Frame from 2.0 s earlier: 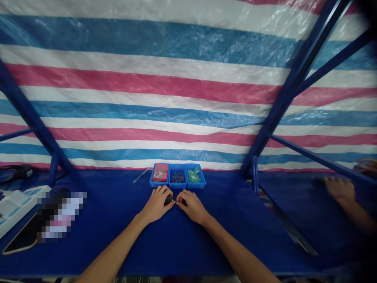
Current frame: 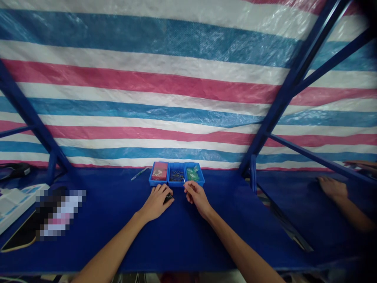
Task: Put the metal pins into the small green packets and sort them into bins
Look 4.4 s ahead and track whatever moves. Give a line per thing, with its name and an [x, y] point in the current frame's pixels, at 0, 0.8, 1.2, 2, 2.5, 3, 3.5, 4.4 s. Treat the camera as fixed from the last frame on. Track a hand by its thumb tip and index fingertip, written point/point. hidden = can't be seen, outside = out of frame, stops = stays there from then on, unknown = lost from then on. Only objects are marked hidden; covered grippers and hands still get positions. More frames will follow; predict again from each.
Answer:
thin metal pin: hidden hidden hidden [173, 197] [175, 196] [176, 189] [178, 186] [181, 185]
right hand: [185, 184]/[184, 187] [184, 184]/[185, 191] [184, 182]/[184, 188] [176, 197]/[174, 197] [180, 194]/[178, 196] [182, 191]/[178, 192] [182, 189]/[178, 186] [185, 187]/[180, 186]

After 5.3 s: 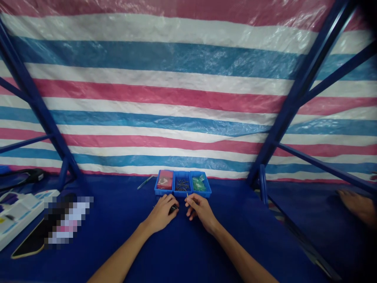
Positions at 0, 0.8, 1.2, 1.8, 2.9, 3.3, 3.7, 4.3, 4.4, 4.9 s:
right hand: [187, 198]/[187, 202] [190, 195]/[190, 198] [190, 194]/[191, 203] [188, 194]/[190, 200] [183, 208]/[177, 202] [184, 207]/[181, 208] [185, 206]/[183, 208] [189, 204]/[186, 207] stops

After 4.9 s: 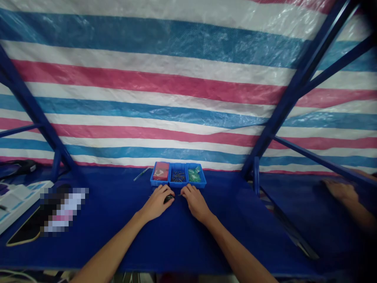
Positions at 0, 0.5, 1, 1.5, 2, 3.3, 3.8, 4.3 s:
thin metal pin: [180, 195] [184, 187] [180, 193] [186, 185] [185, 182] hidden hidden hidden
right hand: [186, 195]/[182, 197] [184, 190]/[181, 193] [180, 195]/[183, 195] [185, 186]/[187, 194] [185, 184]/[183, 188] [178, 199]/[178, 201] [183, 193]/[178, 195] [182, 196]/[181, 195]

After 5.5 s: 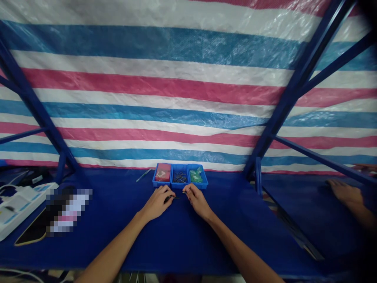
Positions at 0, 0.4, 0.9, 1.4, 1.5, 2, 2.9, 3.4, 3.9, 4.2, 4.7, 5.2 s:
thin metal pin: [184, 192] [183, 192] [184, 190] [184, 191] [183, 189] [186, 184] hidden hidden hidden hidden hidden hidden
thin metal pin: [176, 197] [176, 197] [176, 197] [176, 197] [176, 197] [176, 197] [176, 198] [181, 194] [183, 188] [183, 189] [189, 182] [181, 192]
right hand: [186, 188]/[184, 191] [185, 190]/[182, 192] [184, 191]/[182, 188] [186, 187]/[189, 197] [186, 187]/[189, 197] [188, 185]/[190, 194] [179, 200]/[178, 198] [184, 191]/[187, 194] [185, 189]/[183, 189] [184, 189]/[184, 193] [189, 184]/[190, 192] [182, 195]/[184, 199]

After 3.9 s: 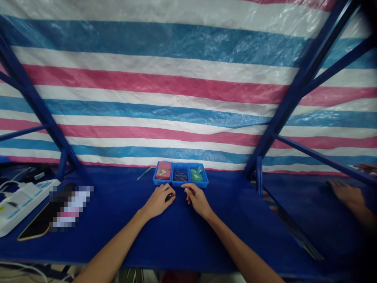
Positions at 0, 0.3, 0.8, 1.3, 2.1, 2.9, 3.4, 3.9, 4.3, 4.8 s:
thin metal pin: [183, 187] [184, 187] [190, 181] [181, 191] [184, 178] hidden hidden hidden hidden hidden
thin metal pin: hidden hidden hidden hidden hidden hidden hidden [178, 192] [183, 193] [183, 184]
left hand: [175, 197]/[175, 198] [175, 196]/[175, 197] [175, 196]/[175, 198] [175, 197]/[175, 198] [176, 198]/[175, 198] [176, 197]/[175, 198] [176, 196]/[175, 197] [176, 196]/[177, 196] [179, 200]/[177, 197] [181, 214]/[179, 197]
right hand: [186, 188]/[183, 188] [185, 188]/[184, 192] [190, 183]/[190, 191] [183, 194]/[184, 197] [186, 184]/[183, 180] [178, 199]/[178, 198] [177, 196]/[178, 197] [178, 193]/[178, 195] [184, 189]/[184, 191] [186, 187]/[182, 185]

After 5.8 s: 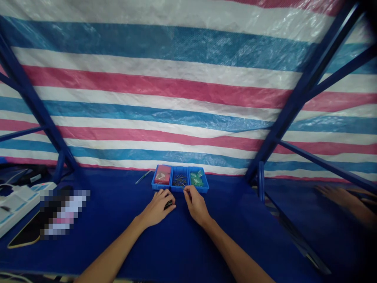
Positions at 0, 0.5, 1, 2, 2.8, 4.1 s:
thin metal pin: hidden hidden hidden [175, 200] [182, 186] [181, 194]
right hand: [186, 192]/[184, 192] [185, 190]/[185, 194] [188, 184]/[191, 195] [177, 203]/[176, 202] [185, 196]/[180, 197] [183, 194]/[185, 198]

